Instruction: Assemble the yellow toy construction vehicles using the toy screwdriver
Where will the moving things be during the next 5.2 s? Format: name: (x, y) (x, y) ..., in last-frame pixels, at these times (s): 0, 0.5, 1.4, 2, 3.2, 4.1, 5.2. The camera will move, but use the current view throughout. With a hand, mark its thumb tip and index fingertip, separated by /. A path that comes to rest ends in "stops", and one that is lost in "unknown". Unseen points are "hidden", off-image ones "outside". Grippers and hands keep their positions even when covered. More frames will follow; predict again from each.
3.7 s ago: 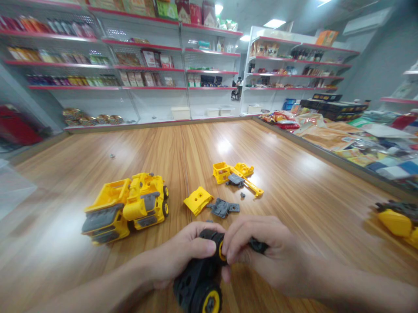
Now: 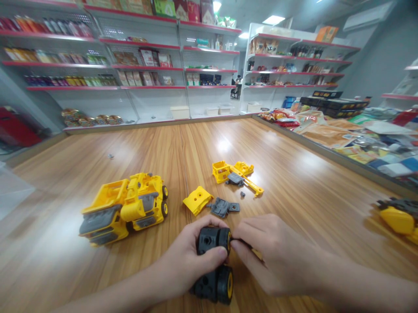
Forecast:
black toy screwdriver: (244, 244) (251, 247) (252, 234) (251, 248) (249, 244) (247, 249) (247, 242)
left hand: (228, 252)/(226, 235) (230, 258)/(229, 241) (228, 252)/(227, 236) (231, 263)/(229, 241) (230, 256)/(229, 239) (230, 257)/(230, 240) (220, 235)/(226, 239)
right hand: (239, 248)/(241, 256) (240, 255)/(241, 254) (237, 242)/(243, 241) (241, 251)/(252, 264) (241, 250)/(250, 261) (238, 252)/(248, 265) (240, 245)/(251, 256)

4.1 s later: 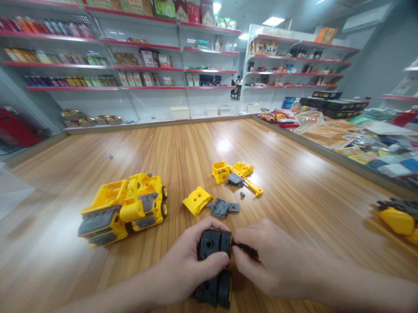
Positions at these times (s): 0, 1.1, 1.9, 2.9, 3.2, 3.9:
black toy vehicle chassis: (209, 268) (202, 269) (205, 269) (208, 267) (210, 269) (229, 286)
black toy screwdriver: (247, 250) (247, 242) (246, 250) (242, 248) (236, 243) (249, 197)
black toy wheel with yellow hub: (226, 243) (221, 240) (225, 244) (226, 242) (227, 242) (225, 259)
left hand: (230, 258)/(229, 241) (220, 236)/(226, 240) (226, 250)/(228, 240) (229, 251)/(231, 231) (229, 258)/(233, 232) (230, 309)/(227, 260)
right hand: (238, 253)/(248, 266) (240, 246)/(251, 257) (240, 254)/(249, 264) (241, 248)/(248, 257) (239, 250)/(245, 258) (251, 198)/(249, 203)

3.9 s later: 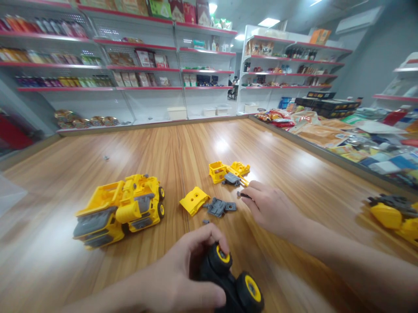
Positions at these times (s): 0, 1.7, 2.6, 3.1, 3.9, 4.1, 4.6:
black toy vehicle chassis: (225, 283) (211, 236) (198, 219) (200, 221) (196, 225) stops
black toy screwdriver: (246, 196) hidden (257, 198) (254, 211) (247, 234) (248, 233) (241, 236)
black toy wheel with yellow hub: (221, 256) (234, 186) (226, 203) (219, 215) (217, 234) (217, 235) (219, 240)
left hand: (226, 305)/(223, 258) (207, 218)/(220, 225) (195, 210)/(207, 202) (204, 226)/(212, 199) (213, 235)/(216, 214) (213, 234)/(217, 218) (215, 240)/(220, 224)
right hand: (247, 197)/(245, 202) (237, 191)/(233, 186) (233, 202)/(230, 199) (230, 216)/(227, 216) (223, 249)/(227, 239) (226, 249)/(227, 237) (237, 243)/(238, 249)

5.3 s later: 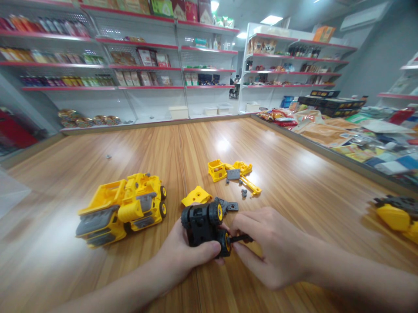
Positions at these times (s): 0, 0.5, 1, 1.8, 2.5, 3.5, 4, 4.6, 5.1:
left hand: (223, 245)/(222, 230) (224, 244)/(221, 228) (223, 246)/(220, 228) (223, 245)/(219, 226) (222, 244)/(218, 227) (224, 246)/(218, 227) (225, 245)/(219, 225) (223, 247)/(217, 223) (222, 253)/(219, 219)
right hand: (242, 246)/(236, 244) (237, 245)/(240, 251) (238, 245)/(237, 248) (237, 247)/(242, 254) (238, 246)/(242, 253) (241, 251)/(238, 248) (236, 243)/(241, 252) (238, 244)/(239, 251) (242, 242)/(240, 247)

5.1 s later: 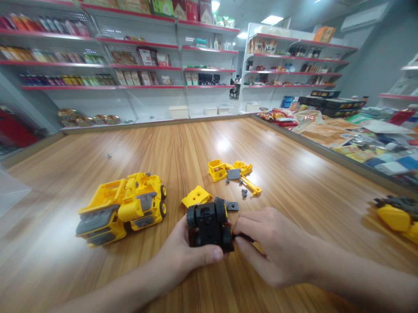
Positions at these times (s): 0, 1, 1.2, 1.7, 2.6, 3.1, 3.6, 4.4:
left hand: (222, 253)/(219, 219) (228, 254)/(225, 231) (228, 256)/(222, 228) (229, 255)/(221, 231) (227, 261)/(230, 239) (227, 260)/(229, 243) (227, 259)/(229, 241) (223, 242)/(224, 237)
right hand: (243, 242)/(241, 247) (241, 237)/(239, 243) (240, 242)/(241, 250) (238, 247)/(242, 253) (238, 249)/(243, 259) (238, 251)/(240, 258) (238, 251)/(240, 259) (241, 244)/(240, 251)

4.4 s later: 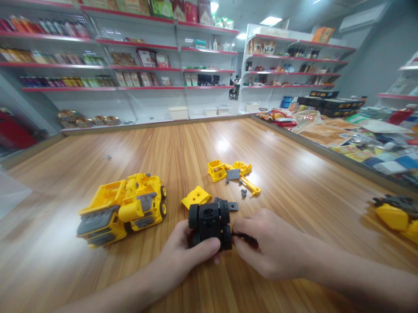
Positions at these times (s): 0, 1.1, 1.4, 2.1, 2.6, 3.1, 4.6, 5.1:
black toy vehicle chassis: (210, 225) (217, 260) (219, 265) (223, 267) (239, 263) (270, 233) (257, 248) (281, 229)
black toy screwdriver: (246, 238) (241, 213) (234, 211) (248, 253) (260, 252) (279, 228) (269, 244) (291, 222)
black toy wheel with yellow hub: (227, 237) (222, 288) (223, 293) hidden hidden hidden hidden hidden
left hand: (222, 242)/(224, 236) (225, 269)/(220, 253) (229, 262)/(227, 235) (214, 236)/(227, 218) (209, 246)/(229, 223) (198, 240)/(217, 230) (193, 233)/(201, 225) (195, 234)/(202, 227)
right hand: (240, 244)/(239, 250) (232, 216)/(227, 207) (230, 217)/(223, 204) (243, 271)/(223, 249) (255, 267)/(249, 253) (279, 239)/(280, 238) (275, 248)/(275, 250) (289, 226)/(289, 228)

